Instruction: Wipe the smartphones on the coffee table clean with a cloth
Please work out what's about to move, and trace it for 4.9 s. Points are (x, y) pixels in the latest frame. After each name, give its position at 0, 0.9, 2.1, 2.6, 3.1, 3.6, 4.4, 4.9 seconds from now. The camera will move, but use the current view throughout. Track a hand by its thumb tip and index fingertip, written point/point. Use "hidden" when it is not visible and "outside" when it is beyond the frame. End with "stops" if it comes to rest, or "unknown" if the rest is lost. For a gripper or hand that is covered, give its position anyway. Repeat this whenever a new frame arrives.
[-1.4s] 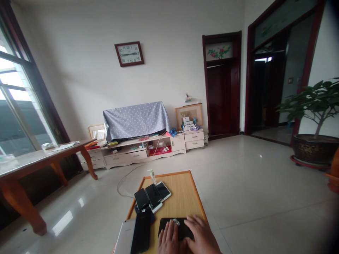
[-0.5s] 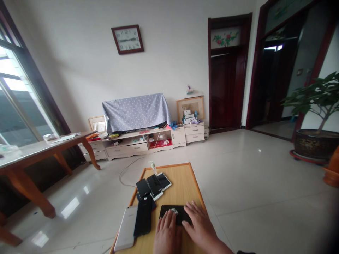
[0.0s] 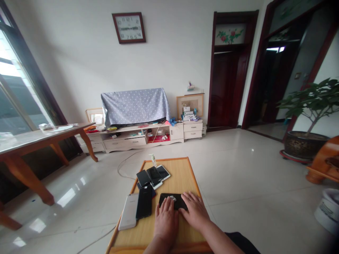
purple-blue smartphone: (175, 202) (174, 196) (176, 204) (176, 196) (178, 194) (178, 196) (177, 194) (177, 197)
small white cloth: (172, 200) (167, 205) (174, 201) (174, 194) (175, 193) hidden hidden hidden
left hand: (175, 212)/(174, 200) (164, 210)/(167, 210) (171, 204)/(174, 203) (174, 207)/(176, 197) (182, 201)/(178, 195) (180, 196)/(175, 188) (186, 196)/(184, 188) (182, 191)/(179, 184)
right hand: (182, 208)/(181, 195) (183, 190)/(185, 198) (187, 206)/(182, 196) (182, 212)/(176, 204) (185, 208)/(178, 202) (183, 209)/(177, 200) (183, 207)/(178, 202) (183, 206)/(177, 201)

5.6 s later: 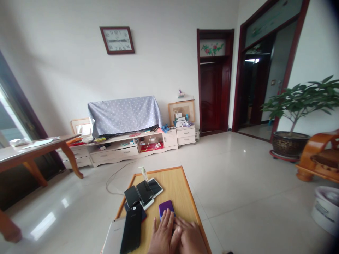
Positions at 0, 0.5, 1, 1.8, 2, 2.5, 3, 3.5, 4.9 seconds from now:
purple-blue smartphone: (168, 219) (168, 220) (166, 220) (162, 232) (162, 231) (172, 233) (173, 233) (169, 236) (168, 235)
left hand: (179, 229)/(174, 213) (180, 231)/(176, 215) (179, 215)/(176, 206) (170, 225)/(166, 216) (171, 225)/(167, 216) (176, 230)/(168, 217) (185, 240)/(174, 223) (194, 251)/(185, 230) (174, 239)/(165, 222)
right hand: (176, 234)/(170, 224) (176, 236)/(169, 224) (172, 246)/(171, 227) outside/(168, 226) (174, 253)/(168, 226) (185, 241)/(178, 225) (191, 240)/(182, 226) (187, 243)/(179, 228) (183, 244)/(178, 230)

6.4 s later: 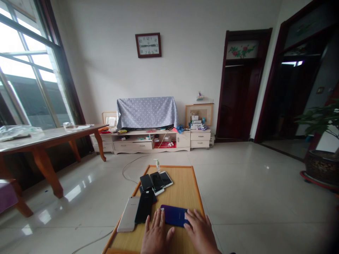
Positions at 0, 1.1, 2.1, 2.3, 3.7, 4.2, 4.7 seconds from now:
purple-blue smartphone: (176, 217) (173, 215) (175, 215) (176, 216) (165, 221) stops
left hand: (174, 230)/(166, 212) (194, 229)/(188, 213) (177, 225)/(175, 209) (173, 223)/(169, 206) (160, 232)/(161, 222) stops

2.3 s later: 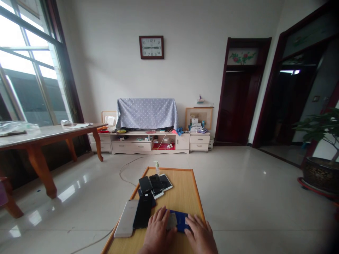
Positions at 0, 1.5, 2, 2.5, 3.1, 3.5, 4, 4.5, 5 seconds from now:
purple-blue smartphone: (177, 221) (166, 226) (167, 225) (167, 225) (164, 223) (164, 223) (163, 222) (163, 223) (166, 224)
small white cloth: (172, 221) hidden (172, 218) (173, 219) (173, 215) (169, 216) (169, 210) (169, 214) (176, 220)
left hand: (174, 229)/(170, 211) (160, 238)/(162, 227) (160, 242)/(160, 229) (160, 240)/(160, 229) (160, 240)/(161, 228) (160, 237)/(161, 227) (160, 236)/(162, 226) (161, 236)/(162, 226) (161, 239)/(162, 228)

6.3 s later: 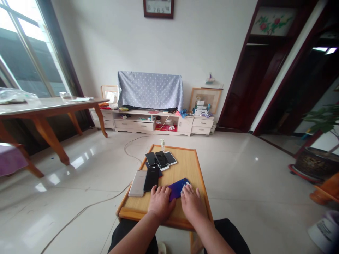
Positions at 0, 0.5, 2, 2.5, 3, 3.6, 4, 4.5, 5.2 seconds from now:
small white cloth: (185, 187) (179, 185) (178, 189) (179, 192) (180, 189) (181, 183) (177, 184) (173, 183) (176, 189)
right hand: (183, 195)/(181, 187) (177, 191)/(174, 186) (177, 196)/(174, 189) (178, 200)/(176, 192) (180, 197)/(176, 190) (182, 188)/(180, 182) (176, 188)/(173, 185) (172, 184)/(169, 182) (173, 196)/(172, 189)

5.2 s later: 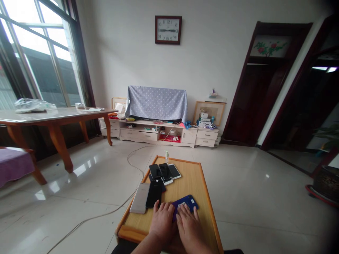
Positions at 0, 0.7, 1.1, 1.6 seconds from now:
right hand: (178, 215)/(177, 207) (182, 217)/(181, 208) (178, 206)/(174, 201) (178, 218)/(176, 209)

